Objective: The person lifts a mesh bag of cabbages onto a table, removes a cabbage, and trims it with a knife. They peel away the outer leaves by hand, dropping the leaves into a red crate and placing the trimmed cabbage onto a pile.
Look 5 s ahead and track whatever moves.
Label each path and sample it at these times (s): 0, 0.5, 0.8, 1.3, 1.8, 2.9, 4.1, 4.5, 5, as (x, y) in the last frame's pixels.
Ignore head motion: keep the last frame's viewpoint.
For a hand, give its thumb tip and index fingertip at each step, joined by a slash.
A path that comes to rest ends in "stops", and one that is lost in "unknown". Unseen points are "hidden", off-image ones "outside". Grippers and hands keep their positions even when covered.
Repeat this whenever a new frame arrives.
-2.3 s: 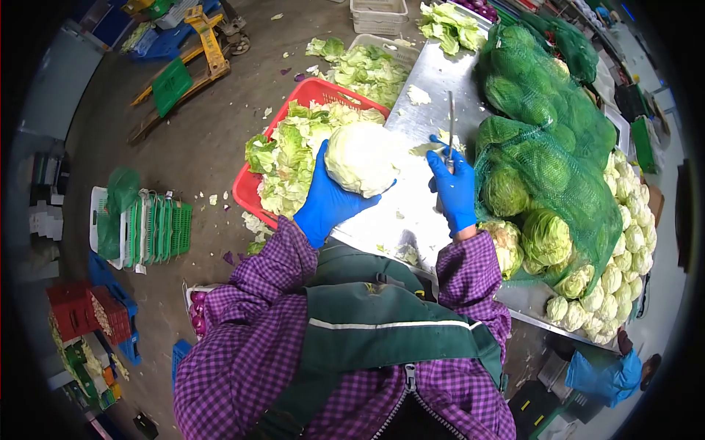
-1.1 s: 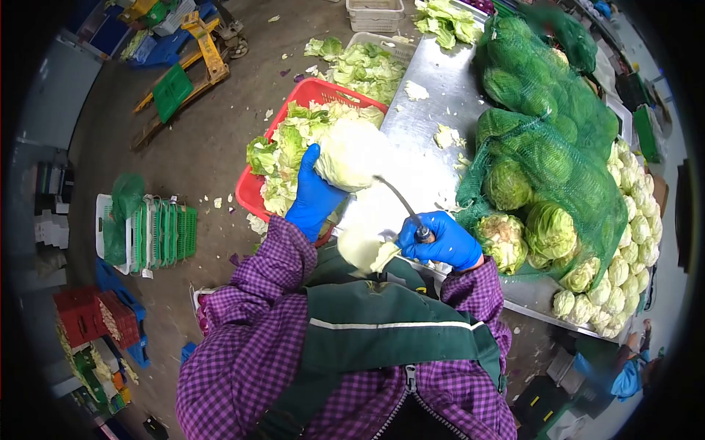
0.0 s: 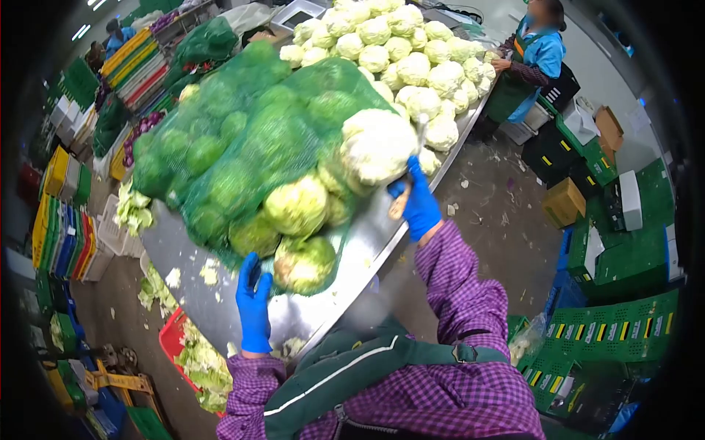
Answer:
pale trimmed cabbage: (377, 146) (439, 54) (433, 53) hidden hidden hidden hidden hidden hidden
knife with wooden handle: (409, 176) hidden hidden hidden (255, 313) (249, 312) (204, 321) (202, 337) (219, 308)
green cabbage with browned outer leaves: (304, 264) (309, 258) (292, 271) (244, 312) (226, 355) (229, 326) (216, 352) (217, 348) (218, 344)
left hand: (269, 278)/(252, 256) (332, 261)/(281, 249) (302, 264)/(265, 268) (228, 339)/(229, 312) (231, 365)/(200, 359) (227, 323)/(195, 319) (208, 363)/(190, 362) (204, 356)/(187, 344) (209, 358)/(184, 357)
right hand: (409, 156)/(391, 165) (451, 62)/(440, 48) (440, 54)/(443, 52) (367, 127)/(353, 107) (252, 322)/(246, 312) (250, 319)/(250, 310) (216, 333)/(220, 320) (214, 336)/(200, 321) (228, 318)/(228, 311)

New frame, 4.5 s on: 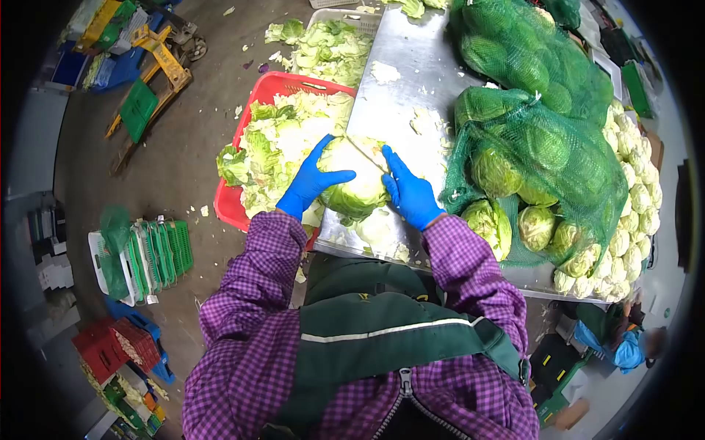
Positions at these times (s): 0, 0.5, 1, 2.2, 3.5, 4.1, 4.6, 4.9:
knife with wooden handle: (371, 158) (396, 152) (385, 133) (415, 162) (407, 127) (405, 150) (413, 133) (401, 133)
green cabbage with browned outer leaves: (355, 176) (357, 171) (361, 175) (354, 170) (370, 161) (369, 154) (373, 156) (358, 157)
left hand: (352, 175)/(337, 136) (343, 177)/(311, 137) (360, 190)/(339, 142) (349, 173)/(342, 133) (375, 194)/(347, 134) (379, 178)/(339, 125) (374, 186)/(349, 127) (367, 192)/(329, 135)
right hand: (387, 177)/(391, 149) (395, 170)/(394, 162) (388, 146)/(393, 133) (412, 182)/(420, 151) (408, 136)/(414, 124) (404, 168)/(410, 130) (404, 133)/(410, 119) (418, 135)/(430, 118)

